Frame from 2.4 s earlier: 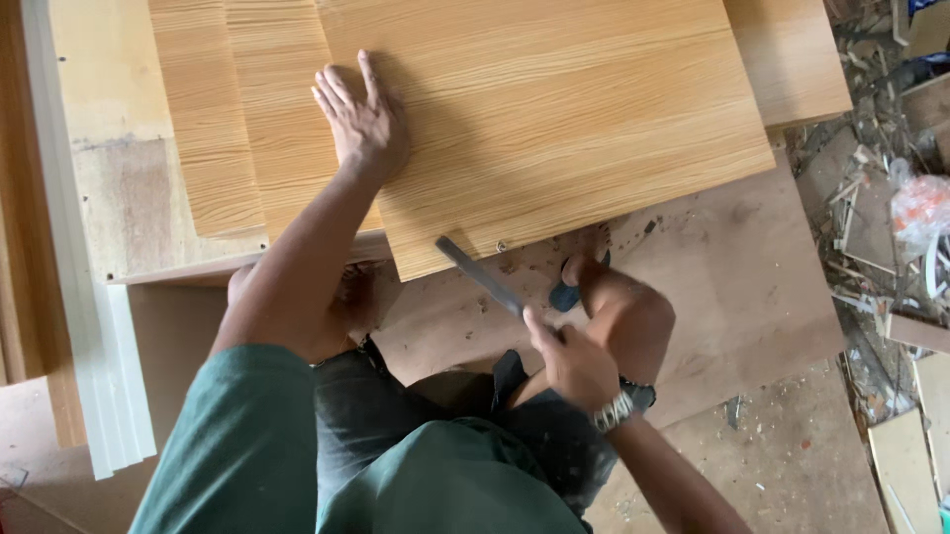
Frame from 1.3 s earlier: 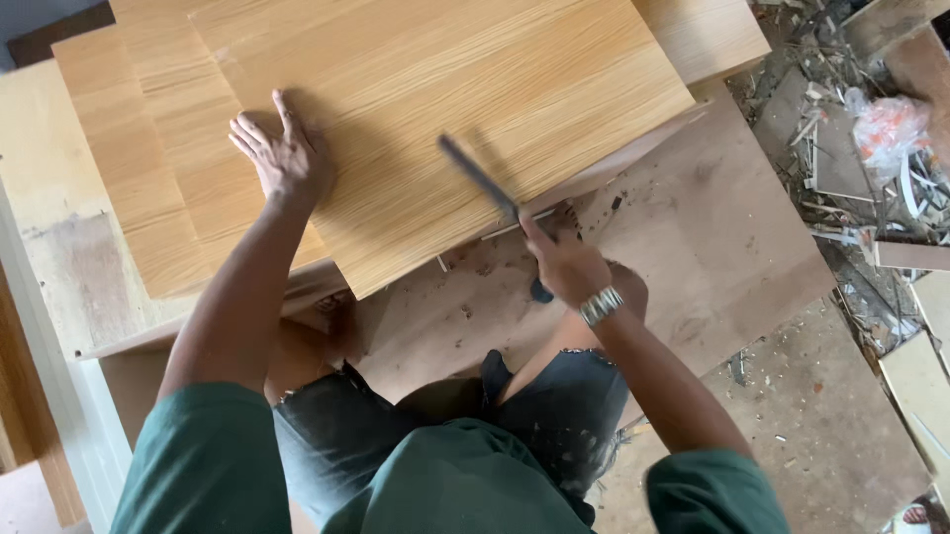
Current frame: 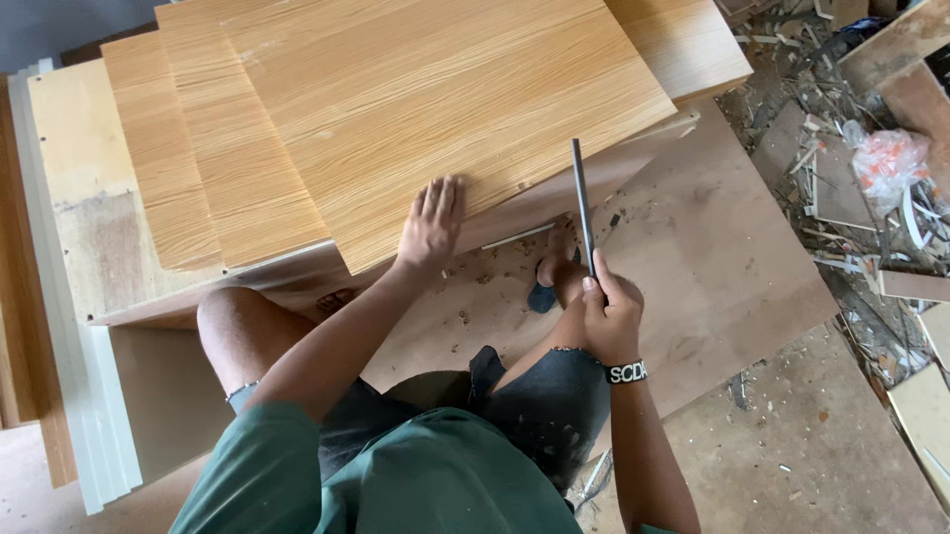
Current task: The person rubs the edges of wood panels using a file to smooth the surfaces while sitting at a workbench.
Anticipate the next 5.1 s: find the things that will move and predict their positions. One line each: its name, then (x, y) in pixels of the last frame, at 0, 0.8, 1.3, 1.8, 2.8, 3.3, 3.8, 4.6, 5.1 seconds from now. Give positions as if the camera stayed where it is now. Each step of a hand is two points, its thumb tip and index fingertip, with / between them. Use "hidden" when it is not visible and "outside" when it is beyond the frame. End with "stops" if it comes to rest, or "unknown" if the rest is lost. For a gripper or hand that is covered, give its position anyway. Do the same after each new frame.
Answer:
flat metal file: (583, 211) (521, 208) (465, 261) (460, 214) (547, 237) (533, 247) (506, 237) (519, 163) (550, 192)
large wood-grain panel: (442, 101) (409, 131) (401, 103) stops
left hand: (454, 228)/(461, 188) (401, 249)/(383, 217) (392, 179)/(385, 157) (392, 141)/(386, 107) (495, 326)/(508, 298) (404, 262)/(406, 242) (424, 215)/(425, 181) (418, 223)/(424, 180) (473, 220)/(463, 178)
right hand: (591, 279)/(595, 251) (534, 278)/(535, 250) (509, 327)/(500, 297) (511, 279)/(495, 247) (565, 304)/(565, 273) (558, 312)/(554, 281) (544, 301)/(534, 269) (545, 232)/(540, 197) (572, 252)/(566, 215)

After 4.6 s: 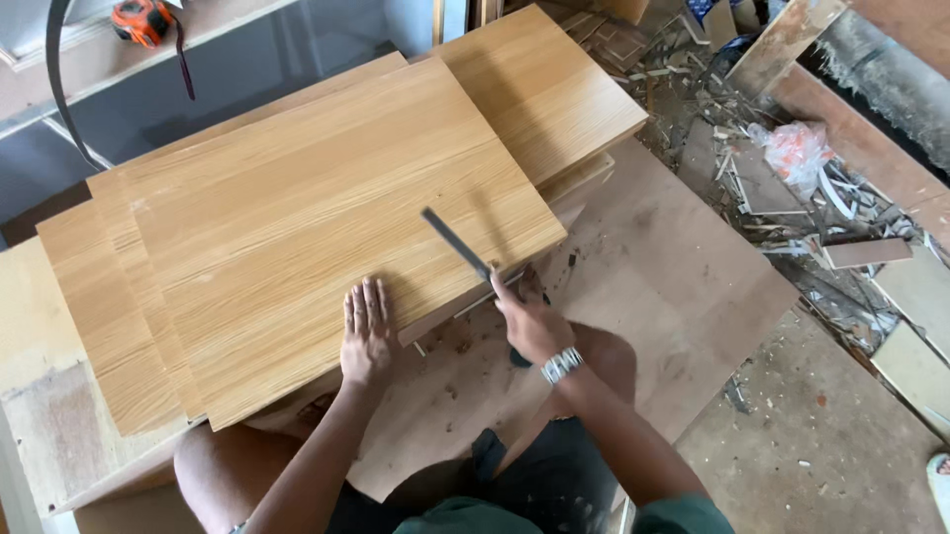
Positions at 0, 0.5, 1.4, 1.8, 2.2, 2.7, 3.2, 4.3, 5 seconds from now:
flat metal file: (465, 251) (499, 273) (509, 276) (519, 267) (511, 286) (520, 275) (532, 237) (602, 224) (611, 230)
left hand: (383, 326)/(380, 285) (436, 307)/(417, 272) (418, 317)/(405, 278) (460, 290)/(447, 261) (449, 289)/(447, 260) (449, 290)/(448, 261) (453, 290)/(449, 259) (558, 264)/(564, 248) (433, 207)/(401, 181)
right hand: (504, 308)/(491, 277) (532, 324)/(519, 290) (554, 333)/(539, 302) (558, 317)/(555, 297) (553, 331)/(547, 320) (563, 324)/(549, 300) (567, 297)/(554, 273) (595, 282)/(604, 260) (603, 275)/(610, 258)

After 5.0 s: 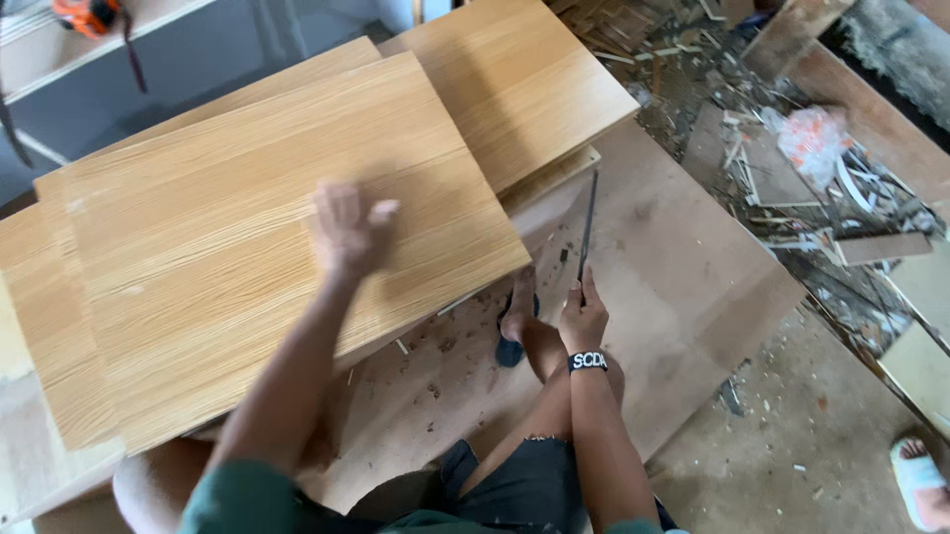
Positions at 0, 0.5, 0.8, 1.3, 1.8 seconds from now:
flat metal file: (588, 233) (583, 228) (589, 234) (582, 222) (513, 226)
left hand: (391, 209)/(352, 182) (547, 277)/(528, 232) (543, 277)/(538, 244) (471, 297)/(471, 279) (417, 299)/(415, 260)
right hand: (577, 282)/(586, 263) (576, 279)/(586, 263) (581, 285)/(590, 267) (569, 288)/(579, 265) (531, 304)/(524, 273)

